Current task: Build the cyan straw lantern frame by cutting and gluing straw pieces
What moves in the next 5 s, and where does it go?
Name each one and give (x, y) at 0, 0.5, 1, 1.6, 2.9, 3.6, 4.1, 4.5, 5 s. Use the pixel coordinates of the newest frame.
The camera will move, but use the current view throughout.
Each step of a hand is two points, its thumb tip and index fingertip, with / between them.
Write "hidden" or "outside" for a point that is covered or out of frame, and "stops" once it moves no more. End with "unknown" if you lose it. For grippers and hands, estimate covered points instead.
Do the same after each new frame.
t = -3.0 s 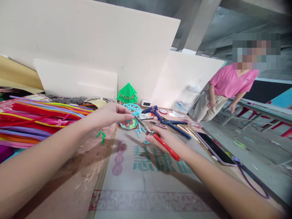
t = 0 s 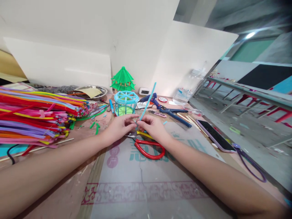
long cyan straw: (148, 103) (149, 102) (148, 101) (150, 102) (150, 102) (150, 100) (150, 100) (124, 73) (149, 101)
left hand: (137, 125)/(140, 117) (139, 126)/(138, 130) (139, 127)/(138, 131) (138, 129)/(138, 130) (140, 129)/(137, 132) (140, 126)/(136, 133) (140, 125)/(136, 133) (129, 98)/(128, 106) (140, 126)/(136, 134)
right hand: (137, 122)/(138, 124) (139, 120)/(139, 122) (139, 120)/(138, 120) (138, 120)/(141, 125) (137, 121)/(141, 126) (137, 122)/(140, 126) (138, 121)/(139, 126) (142, 116)/(139, 118) (139, 121)/(137, 124)

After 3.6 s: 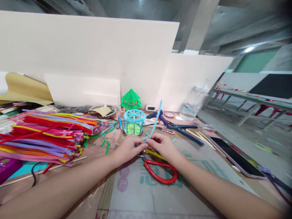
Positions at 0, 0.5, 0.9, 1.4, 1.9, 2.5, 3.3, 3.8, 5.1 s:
long cyan straw: (156, 120) (157, 121) (133, 101) (155, 121) (153, 120) (159, 122) (160, 122) (159, 120) (152, 118)
left hand: (148, 145)/(144, 153) (148, 145)/(145, 153) (138, 120)/(137, 126) (149, 146)/(145, 154) (148, 146)/(145, 153) (147, 144)/(145, 153) (147, 146)/(146, 155) (148, 148)/(146, 155) (148, 147)/(146, 151)
right hand: (146, 141)/(148, 145) (146, 140)/(148, 145) (150, 135)/(147, 137) (147, 140)/(145, 143) (146, 142)/(147, 146) (146, 141)/(149, 146) (146, 141)/(149, 147) (146, 142)/(148, 147) (146, 142)/(147, 145)

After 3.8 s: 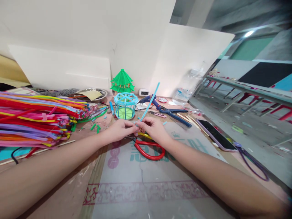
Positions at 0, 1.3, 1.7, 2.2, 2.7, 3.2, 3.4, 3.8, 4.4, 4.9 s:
scissors with red and yellow handles: (141, 141) (141, 141) (141, 141) (141, 141) (139, 139) (154, 116) (159, 115) (154, 120) stops
long cyan straw: (151, 102) (144, 100) (147, 100) (147, 96) (142, 86) (134, 68) (138, 65) (149, 76) (153, 82) (153, 89)
left hand: (139, 129)/(138, 136) (139, 128)/(138, 132) (139, 126)/(140, 128) (139, 121)/(137, 127) (137, 112)/(136, 118) (127, 97)/(130, 101) (126, 98)/(129, 104) (132, 109)/(133, 115) (132, 110)/(134, 114) (132, 110)/(135, 113)
right hand: (137, 123)/(139, 128) (137, 124)/(139, 127) (138, 122)/(140, 125) (143, 128)/(141, 125) (152, 144)/(134, 133) (150, 124)/(147, 111) (152, 123)/(150, 114) (149, 129)/(145, 120) (152, 126)/(143, 120) (147, 127)/(146, 122)

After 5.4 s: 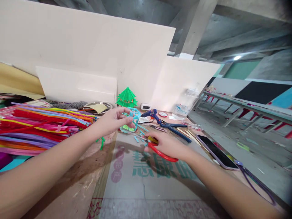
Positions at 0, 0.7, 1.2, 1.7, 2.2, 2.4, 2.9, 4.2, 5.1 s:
scissors with red and yellow handles: (152, 144) (143, 155) stops
long cyan straw: (143, 128) (143, 128) (157, 116) (151, 119) (147, 125) (147, 125) (150, 128) stops
left hand: (135, 119)/(134, 118) (134, 134)/(137, 132) (139, 131)/(138, 131) (141, 136)/(140, 135) (142, 139)/(141, 137) (141, 140)/(140, 131) (140, 142)/(144, 132) (142, 145)/(139, 144) (141, 143)/(141, 136)
right hand: (146, 149)/(144, 139) (155, 133)/(154, 132) (158, 131)/(156, 132) (151, 128)/(151, 131) (142, 136)/(140, 135) (142, 137)/(140, 135) (143, 135)/(143, 137) (142, 136)/(142, 140) (140, 139)/(142, 143)

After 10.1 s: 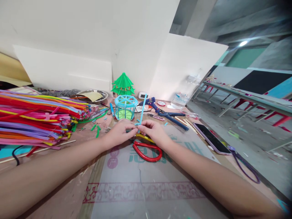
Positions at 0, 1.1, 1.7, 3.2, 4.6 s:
scissors with red and yellow handles: (139, 143) (139, 143) (139, 143) (162, 116) (152, 124)
long cyan straw: (143, 109) (145, 110) (143, 108) (135, 80) (146, 94)
left hand: (138, 130)/(135, 136) (139, 133)/(136, 136) (138, 126)/(136, 132) (127, 106)/(126, 116) (133, 119)/(131, 126)
right hand: (138, 127)/(140, 129) (137, 127)/(140, 129) (140, 131)/(140, 127) (159, 122)/(152, 117) (151, 130)/(141, 121)

